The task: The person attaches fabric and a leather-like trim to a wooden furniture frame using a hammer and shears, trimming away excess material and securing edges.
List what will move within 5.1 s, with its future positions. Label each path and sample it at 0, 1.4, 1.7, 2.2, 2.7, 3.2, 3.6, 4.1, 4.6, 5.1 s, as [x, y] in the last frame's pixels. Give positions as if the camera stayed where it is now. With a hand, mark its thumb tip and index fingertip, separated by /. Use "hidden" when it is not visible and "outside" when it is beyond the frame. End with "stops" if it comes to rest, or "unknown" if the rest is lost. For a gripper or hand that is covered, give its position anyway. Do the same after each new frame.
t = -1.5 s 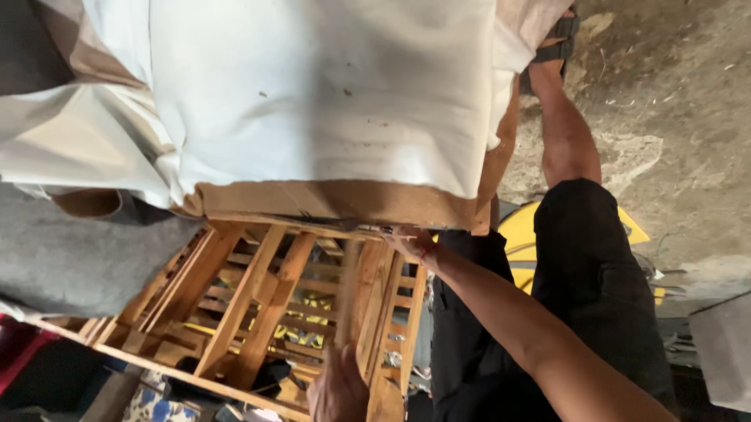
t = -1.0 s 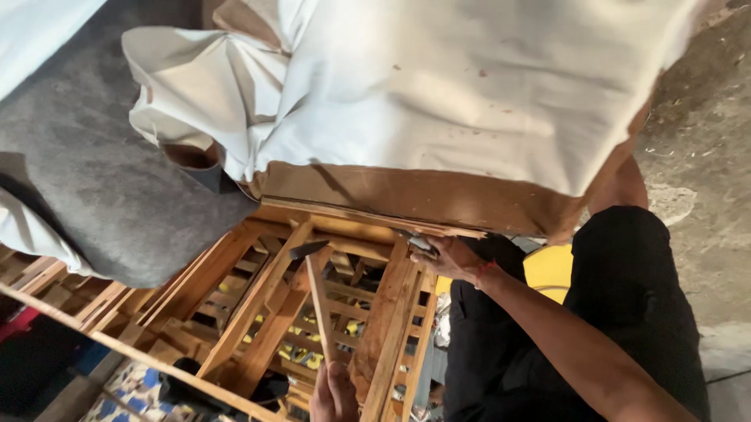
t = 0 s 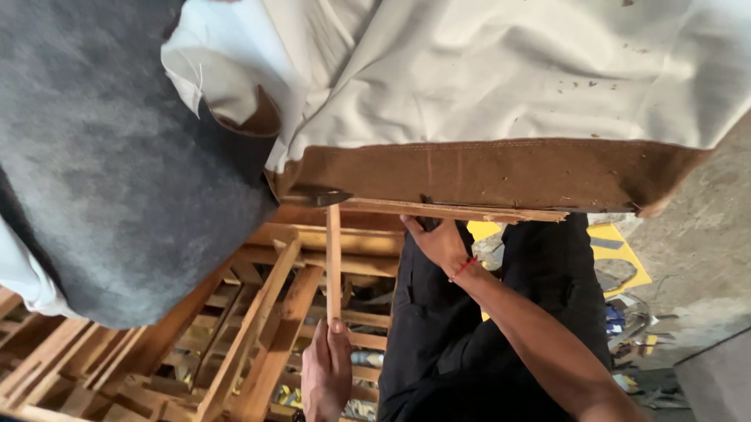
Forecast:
wooden-handled hammer: [333, 270] [404, 71] [404, 71] [404, 71] [404, 71] [404, 71] [420, 64] [339, 273] [273, 282] [316, 279]
black-handled shears: hidden hidden hidden [505, 243] [592, 58] [616, 51] stops
long thin wooden strip: [469, 212] [453, 209] [458, 204] [451, 212] [450, 209] [463, 218] [456, 217] [463, 221] [475, 211] [476, 215]
left hand: [334, 324]/[333, 333] [402, 196]/[402, 202] [404, 194]/[403, 197] [405, 199]/[404, 204] [405, 199]/[406, 199] [409, 216]/[400, 211] [359, 149]/[348, 123] [324, 315]/[322, 309] [286, 338]/[286, 342] [298, 327]/[286, 340]
right hand: [403, 216]/[412, 206] [433, 228]/[431, 212] [433, 221]/[432, 212] [510, 264]/[502, 261] [551, 162]/[572, 129] [430, 219]/[426, 198] [423, 222]/[423, 195] [431, 215]/[424, 196] [434, 211]/[428, 192] [438, 206]/[434, 188]

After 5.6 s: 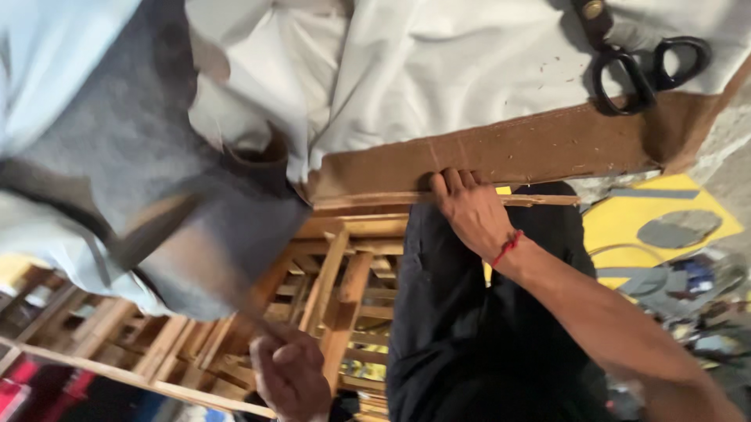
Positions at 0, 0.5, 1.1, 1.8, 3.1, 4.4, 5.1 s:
wooden-handled hammer: [223, 287] [347, 280] [363, 279] [357, 289] [281, 234] [431, 60] [398, 33]
long thin wooden strip: [483, 199] [487, 201] [482, 203] [482, 203] [484, 196] [625, 272] [621, 165]
left hand: [283, 332]/[296, 321] [343, 329]/[347, 324] [334, 334]/[341, 330] [343, 338]/[346, 332] [309, 274]/[311, 267] [358, 107]/[348, 102] [362, 112]/[345, 109]
right hand: [448, 202]/[442, 184] [451, 200]/[443, 182] [447, 206]/[438, 187] [446, 201]/[440, 186] [446, 213]/[439, 189] [573, 306]/[580, 300] [606, 209]/[608, 198]

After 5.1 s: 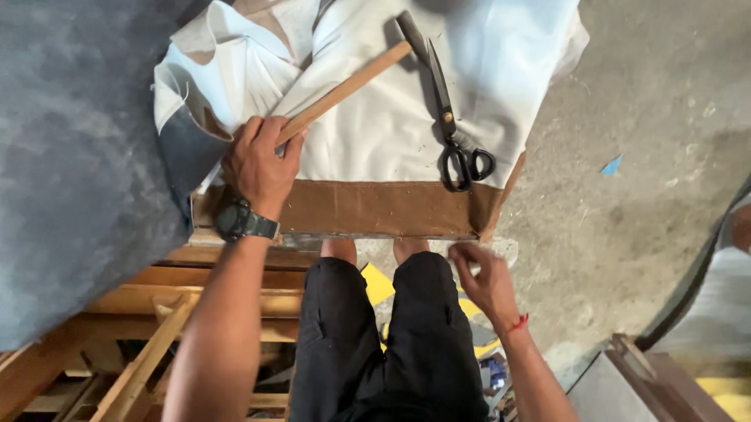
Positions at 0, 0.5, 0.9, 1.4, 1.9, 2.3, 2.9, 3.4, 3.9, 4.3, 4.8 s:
black-handled shears: [449, 123] [461, 158] [319, 259] [297, 282] [302, 260] [304, 246] [288, 279] [295, 261] [294, 264] [302, 301] [418, 184]
long thin wooden strip: [452, 261] [449, 214] [449, 214] [449, 214] [449, 214] [449, 214] [449, 214] [449, 214] [449, 214] hidden hidden
left hand: [299, 137]/[285, 130] [353, 254]/[327, 235] [297, 326]/[290, 308] [292, 308]/[282, 295] [305, 281]/[294, 264] [307, 266]/[305, 248] [285, 301]/[299, 285] [297, 282]/[314, 270] [301, 279]/[324, 277] [313, 303]/[317, 297] [341, 225]/[316, 205]
right hand: [457, 257]/[458, 250] [441, 141]/[443, 122] [308, 295]/[315, 281] [262, 260]/[217, 232] [254, 253]/[219, 218] [244, 248]/[220, 220] [245, 245]/[222, 224] [243, 241]/[221, 220] [240, 237]/[221, 215] [230, 227]/[215, 215] [413, 173]/[416, 143]

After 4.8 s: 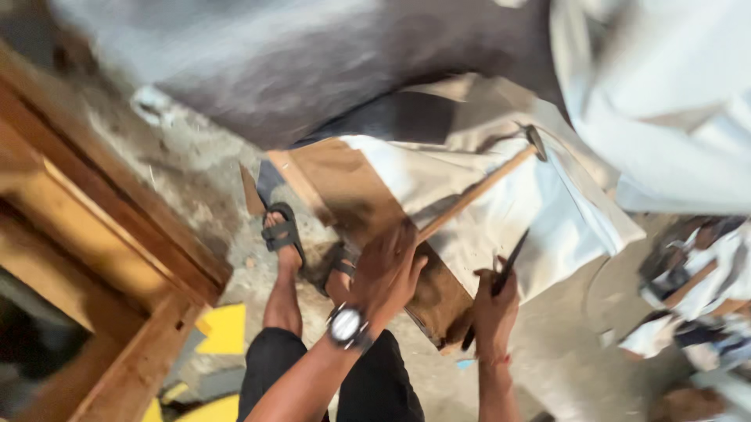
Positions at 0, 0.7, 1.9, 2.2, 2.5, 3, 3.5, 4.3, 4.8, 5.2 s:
wooden-handled hammer: [479, 191] [305, 244] [309, 110] [254, 221] [183, 248] [188, 255] [292, 270] [221, 357] [245, 356] [242, 345]
black-handled shears: [500, 281] [514, 266] stops
short wooden strip piece: [300, 185] [300, 185] [300, 185] [300, 185] [300, 185] [300, 185] [300, 185] [300, 185] [297, 170] [312, 174]
left hand: [420, 261]/[410, 232] [262, 293]/[236, 314] [266, 290]/[251, 270] [160, 319]/[144, 315] [83, 311]/[72, 323] [89, 316]/[62, 309] [261, 312]/[235, 343] [240, 405]/outside [257, 393]/[256, 402] [241, 383]/[246, 391]
right hand: [488, 271]/[501, 255] [464, 216]/[491, 201] [453, 224]/[480, 208] [452, 224]/[472, 209] [453, 222]/[481, 207] [459, 225]/[485, 208] [459, 215]/[488, 201] [317, 252]/[310, 234] [287, 170]/[271, 187] [281, 162]/[267, 178]

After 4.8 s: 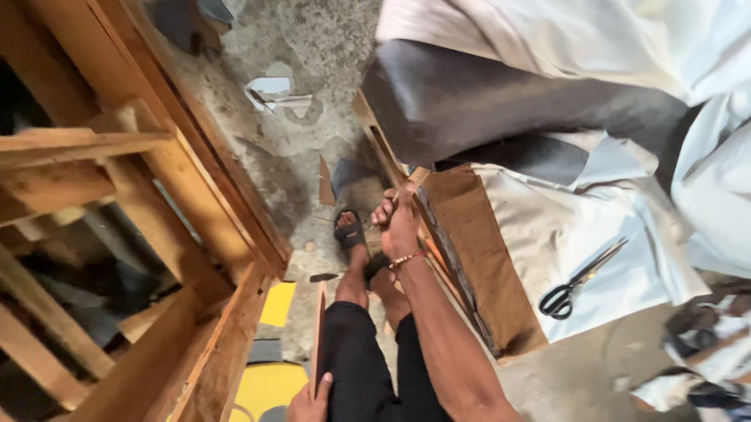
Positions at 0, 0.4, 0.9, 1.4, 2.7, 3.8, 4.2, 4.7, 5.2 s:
wooden-handled hammer: [317, 338] [318, 326] [313, 328] [317, 327] [323, 340] [319, 334] [338, 319] [334, 315] [330, 313]
short wooden strip piece: [408, 185] [419, 191] [426, 191] [437, 178] [302, 227] stops
left hand: [330, 373]/[323, 381] [324, 361]/[321, 369] [320, 362]/[317, 373] [333, 352]/[341, 373] [328, 376]/[328, 388] [324, 365]/[321, 377] [340, 360]/[333, 370] unknown
right hand: [410, 186]/[390, 197] [410, 180]/[391, 190] [413, 183]/[396, 194] [414, 170]/[402, 195] [426, 186]/[397, 179] [400, 231]/[394, 218] [417, 328]/[408, 313] [442, 236]/[442, 220] [468, 244]/[475, 224]

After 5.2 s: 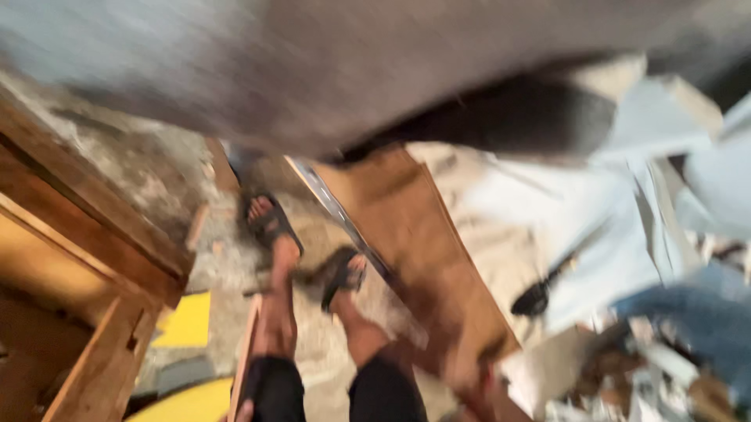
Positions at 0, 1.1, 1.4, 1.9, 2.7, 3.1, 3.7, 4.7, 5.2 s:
wooden-handled hammer: [245, 352] [318, 421] [328, 421] [333, 404] [355, 411] [347, 414] [391, 407] outside [400, 421]
left hand: [257, 392]/[257, 398] outside outside outside outside outside outside outside outside
right hand: [408, 282]/[416, 248] [502, 361]/[521, 349] [466, 380]/[468, 373] [481, 402]/[477, 385] [444, 343]/[445, 337] [444, 374]/[446, 364] [476, 345]/[473, 337] [475, 330]/[478, 312] [475, 331]/[478, 313]

